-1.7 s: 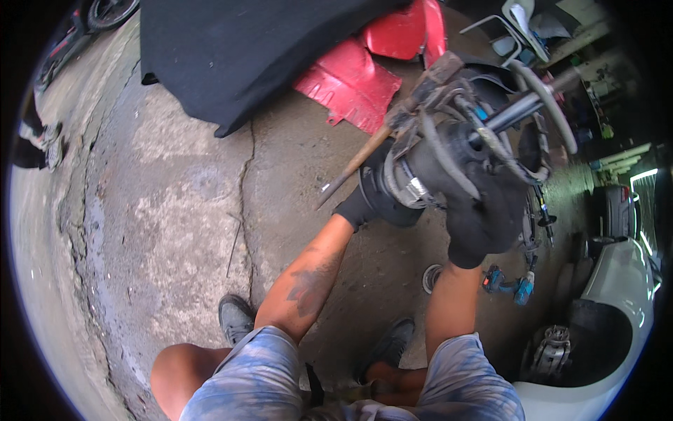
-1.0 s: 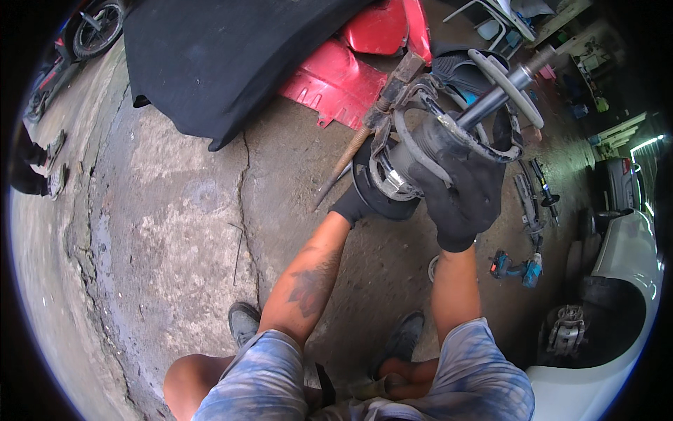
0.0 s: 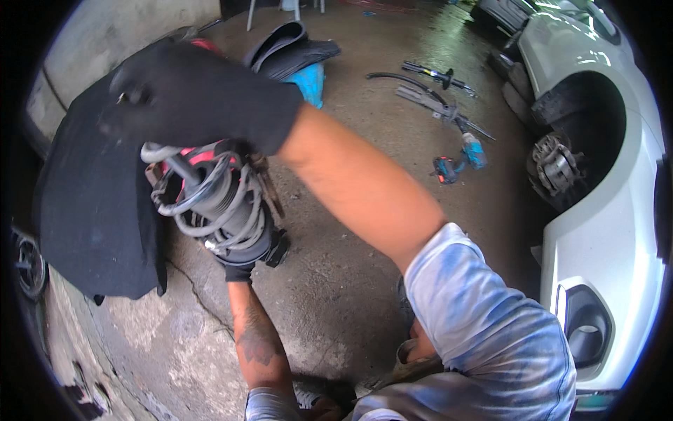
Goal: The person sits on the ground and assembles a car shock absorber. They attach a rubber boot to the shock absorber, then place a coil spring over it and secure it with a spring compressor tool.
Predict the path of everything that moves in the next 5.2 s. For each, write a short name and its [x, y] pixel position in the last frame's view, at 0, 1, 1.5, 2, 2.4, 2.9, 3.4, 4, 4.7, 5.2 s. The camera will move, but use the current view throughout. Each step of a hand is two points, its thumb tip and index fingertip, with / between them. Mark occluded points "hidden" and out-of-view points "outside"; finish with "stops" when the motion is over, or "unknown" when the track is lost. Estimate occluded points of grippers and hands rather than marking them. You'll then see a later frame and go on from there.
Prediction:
shock absorber assembly with coil spring and compressor: [223, 205] [222, 215] [237, 199] [237, 208] [228, 229] [251, 195] [255, 193] [259, 184] [242, 178] [248, 175]
left hand: [247, 225]/[241, 205] [249, 230]/[237, 210] [276, 225]/[249, 199] [259, 255]/[265, 235] [200, 259]/[217, 262] [242, 208]/[245, 201] [248, 211]/[248, 204] [248, 209]/[243, 198] [239, 224]/[241, 213] [233, 218]/[241, 209]
right hand: [125, 131]/[139, 110] [147, 147]/[153, 131] [177, 109]/[177, 104] [199, 100]/[202, 91] [204, 125]/[202, 113] [223, 91]/[211, 80] [272, 163]/[255, 107] [264, 162]/[250, 153] [246, 148]/[233, 138] [250, 137]/[239, 118]

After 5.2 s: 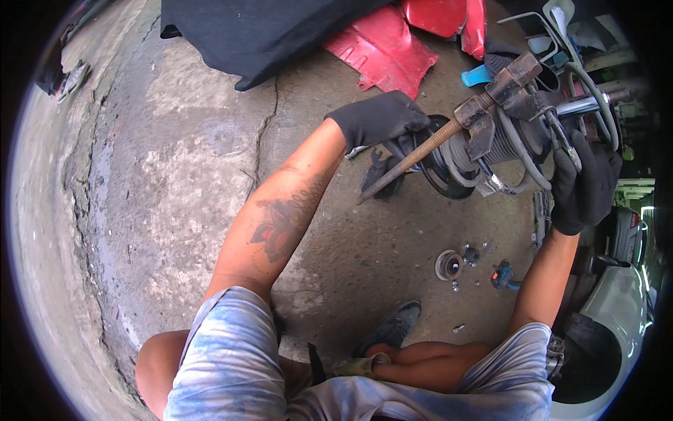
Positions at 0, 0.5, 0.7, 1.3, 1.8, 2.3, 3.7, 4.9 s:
shock absorber assembly with coil spring and compressor: [503, 139] [493, 161] [495, 181] [491, 221] [487, 225] [488, 222] [486, 155] [550, 176]
left hand: [420, 129]/[426, 130] [420, 140]/[423, 142] [427, 160]/[422, 166] [433, 202]/[429, 205] [422, 186]/[453, 172] [415, 187]/[450, 171] [427, 139]/[427, 132] [598, 129]/[605, 91]
right hand: [561, 145]/[575, 131] [523, 184]/[551, 164] [532, 216]/[554, 199] [525, 257]/[545, 245] [523, 259]/[540, 251] [526, 261]/[541, 255] [523, 178]/[539, 173] [603, 122]/[589, 97]

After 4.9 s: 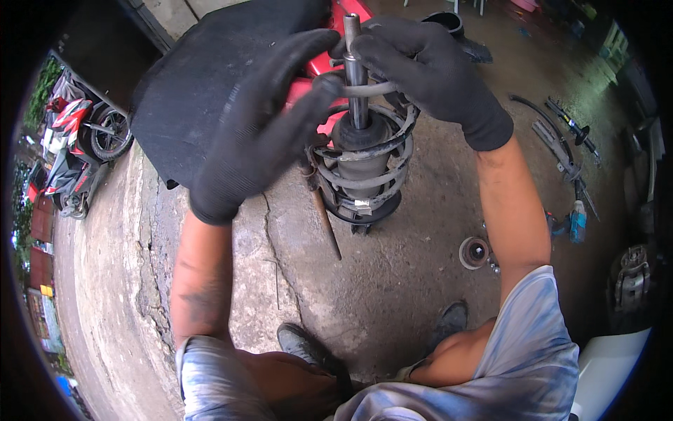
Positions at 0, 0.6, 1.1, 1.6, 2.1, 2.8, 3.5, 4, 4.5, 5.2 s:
shock absorber assembly with coil spring and compressor: [361, 153] [360, 162] [362, 159] [374, 161] [362, 157] [359, 155] [355, 159] [355, 158] [370, 155] [356, 161]
black rubber bump stop: hidden hidden hidden [498, 227] [498, 227] [498, 227] [498, 227] [498, 227] [481, 197] [331, 34]
left hand: [331, 85]/[327, 39] [359, 99]/[349, 61] [349, 90]/[341, 80] [320, 90]/[330, 57] [302, 83]/[313, 56] [282, 98]/[296, 55] [284, 84]/[289, 48] [284, 85]/[289, 51] [318, 92]/[327, 58] [332, 93]/[325, 51]
right hand: [362, 54]/[346, 51] [357, 58]/[347, 49] [352, 62]/[344, 31] [381, 47]/[379, 39] [484, 232]/[487, 226] [481, 249]/[482, 249] [491, 221]/[515, 202] [497, 217]/[511, 201] [497, 209]/[503, 208] [364, 57]/[343, 7]

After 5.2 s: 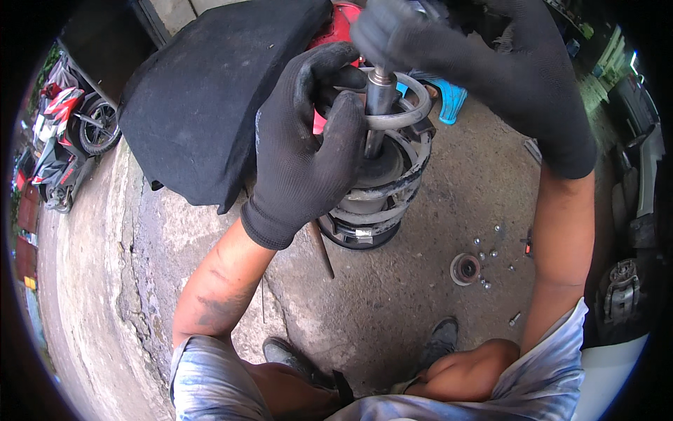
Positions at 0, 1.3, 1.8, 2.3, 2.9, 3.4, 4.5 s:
shock absorber assembly with coil spring and compressor: [370, 179] [370, 187] [374, 184] [376, 194] [378, 193] [367, 207] [383, 197]
black rubber bump stop: [381, 34] [382, 67] [391, 59] [349, 61] [370, 118] hidden hidden
left hand: [349, 102]/[345, 55] [340, 115]/[325, 57] [336, 107]/[317, 44] [293, 113]/[294, 73] [322, 124]/[328, 91] [352, 128]/[356, 70] [355, 124]/[368, 76]
right hand: [403, 66]/[381, 8] [363, 118]/[356, 53] [361, 114]/[376, 41] [360, 120]/[363, 54] [367, 76]/[421, 72] [347, 113]/[348, 88] [391, 125]/[389, 99]

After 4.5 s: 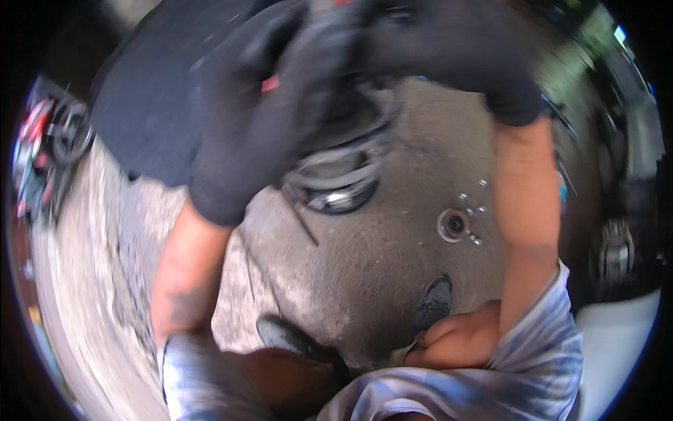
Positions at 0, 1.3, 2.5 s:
shock absorber assembly with coil spring and compressor: [339, 142] [324, 123] [322, 122]
left hand: [298, 68]/[306, 17] [259, 47]/[281, 14] [248, 50]/[292, 18]
right hand: [333, 59]/[334, 38] [409, 78]/[403, 79] [457, 221]/[455, 215]

